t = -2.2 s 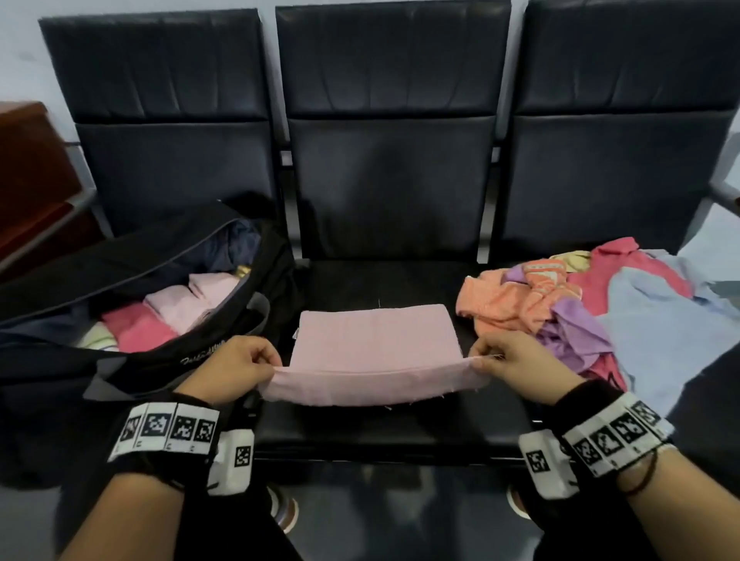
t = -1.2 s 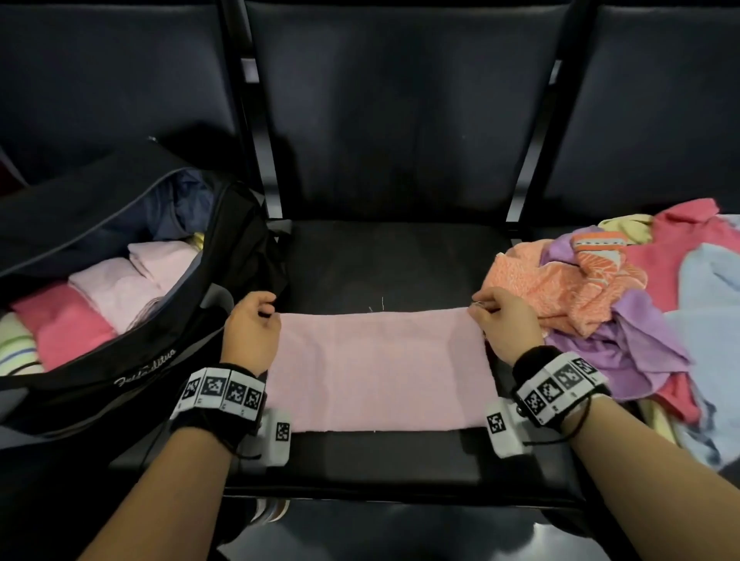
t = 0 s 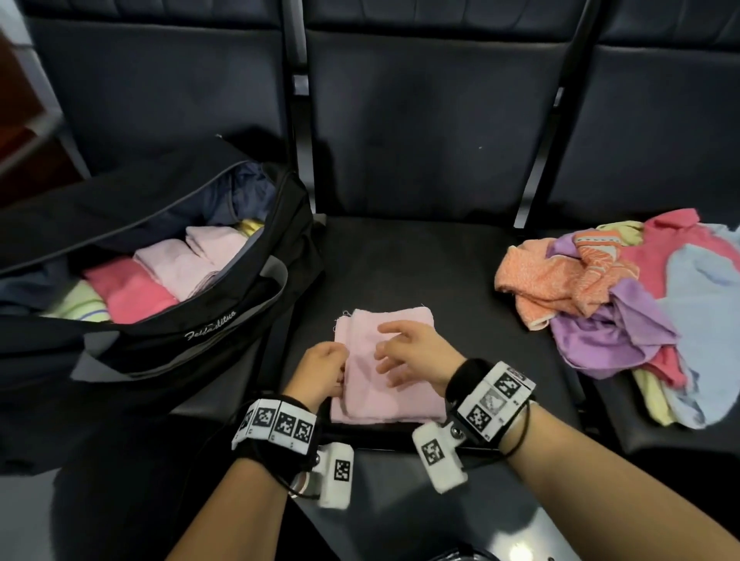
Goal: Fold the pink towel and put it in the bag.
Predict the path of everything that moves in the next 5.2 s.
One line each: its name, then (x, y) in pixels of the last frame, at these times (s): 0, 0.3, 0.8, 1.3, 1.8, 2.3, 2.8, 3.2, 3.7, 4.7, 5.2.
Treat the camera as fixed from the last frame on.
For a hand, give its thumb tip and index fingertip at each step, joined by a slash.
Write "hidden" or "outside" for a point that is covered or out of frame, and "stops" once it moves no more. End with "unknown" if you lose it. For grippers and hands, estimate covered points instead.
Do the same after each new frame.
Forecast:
light pink towel: (384, 364) (390, 364) (382, 364) (385, 349) (388, 347) (408, 369) (408, 375) (403, 371) (352, 314) (227, 245) (254, 208)
left hand: (344, 354)/(351, 355) (361, 377)/(368, 355) (330, 374)/(343, 360) (363, 384)/(371, 379) (351, 374)/(348, 375) (369, 361)/(361, 372) (365, 364)/(357, 358) (397, 368)/(395, 309) (358, 317)/(353, 290) (216, 243)/(225, 247) (236, 204)/(257, 203)
right hand: (378, 349)/(379, 332) (425, 365)/(417, 350) (414, 418)/(394, 396) (423, 379)/(411, 368) (422, 363)/(426, 363) (441, 352)/(449, 354) (436, 364)/(446, 364) (413, 354)/(420, 337) (352, 275)/(340, 255) (271, 168)/(266, 166) (270, 125)/(256, 123)

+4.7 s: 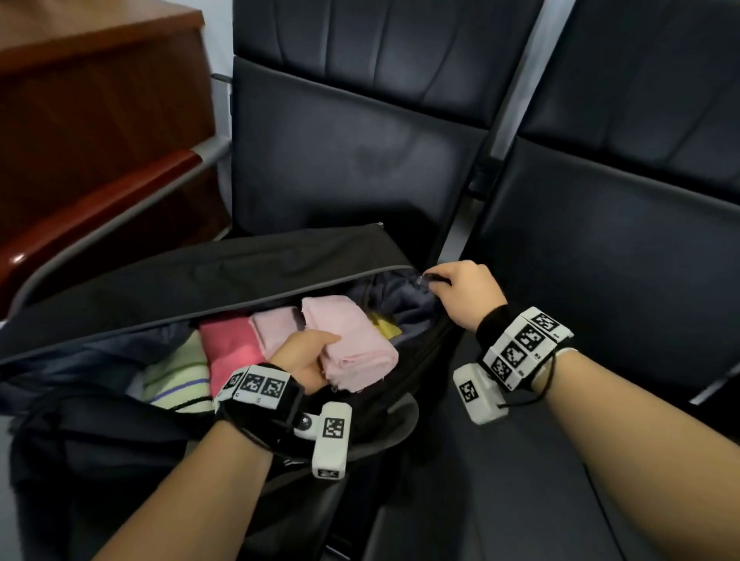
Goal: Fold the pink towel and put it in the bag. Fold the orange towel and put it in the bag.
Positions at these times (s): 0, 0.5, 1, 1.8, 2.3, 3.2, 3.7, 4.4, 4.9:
light pink towel: (349, 342) (393, 314) (392, 322) stops
orange patterned towel: (727, 489) (727, 489) (727, 489) (727, 489) (660, 485) (702, 457) (551, 479) (462, 486) (442, 483)
left hand: (342, 343)/(345, 341) (378, 308)/(397, 308) (381, 325)/(382, 333) (509, 355)/(532, 352) outside outside (691, 528)/(711, 522) outside outside
right hand: (431, 282)/(424, 274) (466, 260)/(451, 252) (464, 288)/(448, 277) (610, 398)/(602, 357) outside outside outside outside outside

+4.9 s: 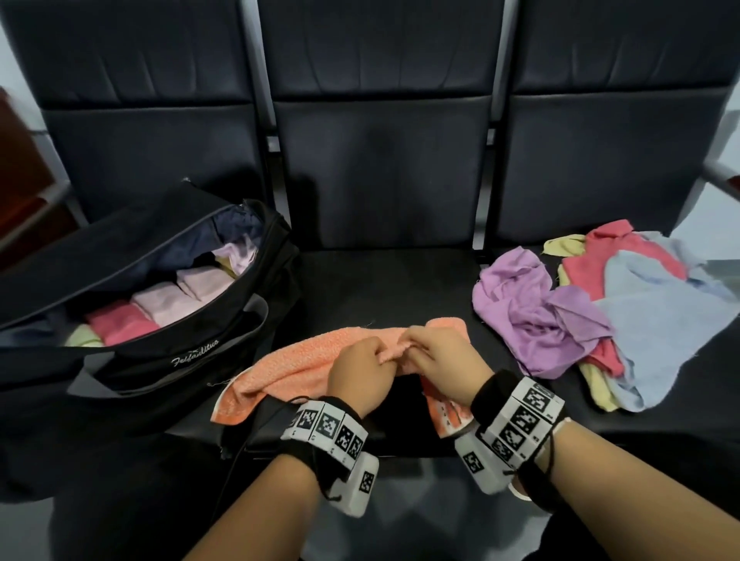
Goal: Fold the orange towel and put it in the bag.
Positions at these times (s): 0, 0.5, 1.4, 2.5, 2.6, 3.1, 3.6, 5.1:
orange patterned towel: (335, 364) (391, 336) (392, 331) (399, 366) (403, 367) (384, 335) (379, 311) (391, 375)
left hand: (389, 360)/(388, 369) (303, 308)/(318, 305) (302, 324)/(304, 310) (365, 316)/(396, 299) (390, 326)/(407, 308) (325, 274)/(324, 284) (266, 234)/(268, 247) (368, 307)/(373, 298)
right hand: (410, 352)/(401, 353) (438, 271)/(438, 280) (478, 255)/(473, 277) (383, 311)/(400, 332) (389, 313)/(403, 332) (473, 319)/(470, 320) (494, 284)/(475, 283) (380, 304)/(390, 306)

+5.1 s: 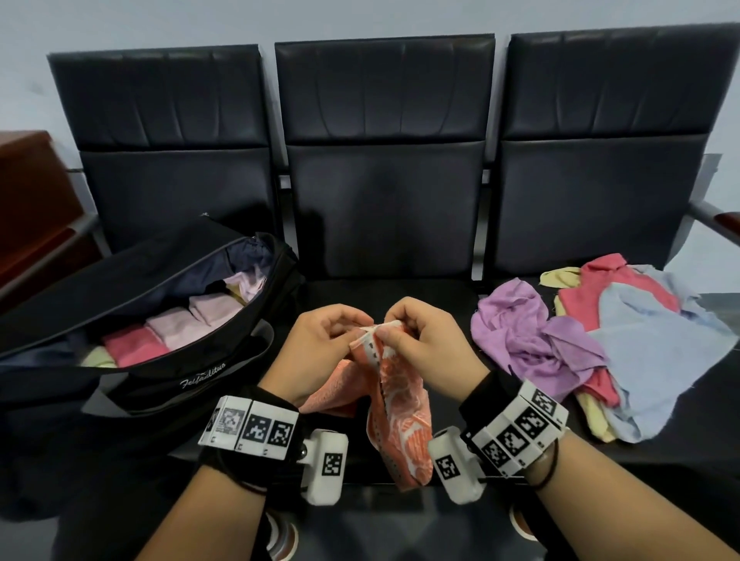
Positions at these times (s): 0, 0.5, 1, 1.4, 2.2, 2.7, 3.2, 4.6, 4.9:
orange patterned towel: (391, 403) (392, 404) (347, 385) (343, 361) (370, 332) (366, 332) (382, 258) (387, 401) (390, 400)
left hand: (366, 332)/(371, 324) (379, 352)/(387, 330) (316, 298)/(334, 284) (247, 267)/(264, 252) (212, 259)/(231, 252) (229, 256)/(249, 256) (239, 231)/(258, 222) (304, 391)/(305, 383) (317, 411)/(310, 400)
right hand: (378, 330)/(386, 332) (386, 328)/(394, 332) (399, 412)/(418, 402) (432, 394)/(432, 376) (499, 263)/(500, 260) (492, 232)/(495, 232) (502, 205)/(499, 206) (459, 382)/(471, 373) (464, 393)/(469, 391)

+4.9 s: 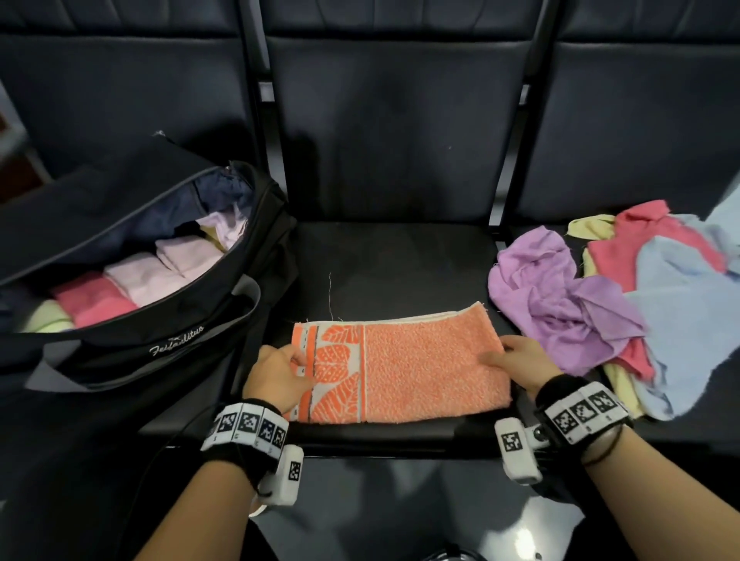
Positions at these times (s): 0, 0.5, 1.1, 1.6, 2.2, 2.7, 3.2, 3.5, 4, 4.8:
orange patterned towel: (397, 368) (381, 371) (356, 369) (345, 368) (347, 355) (369, 363) (373, 368) (373, 370) (376, 376) (289, 311)
left hand: (314, 378)/(306, 366) (325, 346)/(331, 345) (319, 371)/(318, 334) (298, 366)/(301, 339) (370, 396)/(355, 376) (341, 392)/(350, 369) (343, 364)/(338, 361) (341, 360)/(336, 364) (339, 371)/(330, 356) (282, 294)/(279, 278)
right hand: (480, 361)/(485, 358) (436, 340)/(425, 324) (376, 371)/(363, 346) (371, 440)/(348, 406) (383, 394)/(359, 388) (401, 407)/(394, 356) (405, 353)/(411, 352) (400, 355)/(409, 348) (401, 359)/(416, 357) (290, 255)/(297, 214)

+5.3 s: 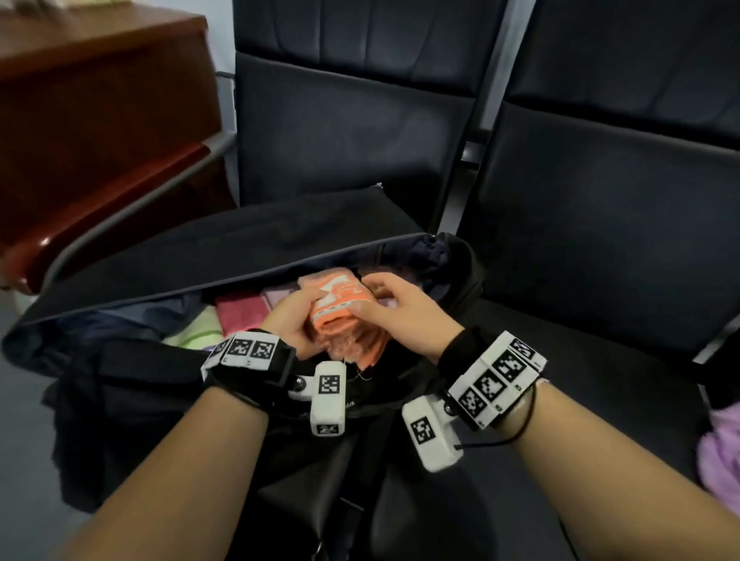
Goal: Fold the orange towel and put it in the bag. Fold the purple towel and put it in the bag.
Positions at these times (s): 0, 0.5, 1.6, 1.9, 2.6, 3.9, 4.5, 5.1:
orange patterned towel: (345, 312) (357, 304) (343, 293) stops
purple towel: (721, 457) (721, 457) (662, 457) (635, 448) (611, 444) (517, 381) (509, 424) (519, 426)
left hand: (329, 296)/(343, 308) (345, 294)/(332, 288) outside outside outside (576, 423)/(591, 448) outside/(694, 554) (532, 501)/(559, 504)
right hand: (349, 306)/(358, 283) (380, 341)/(373, 296) outside outside outside outside outside outside

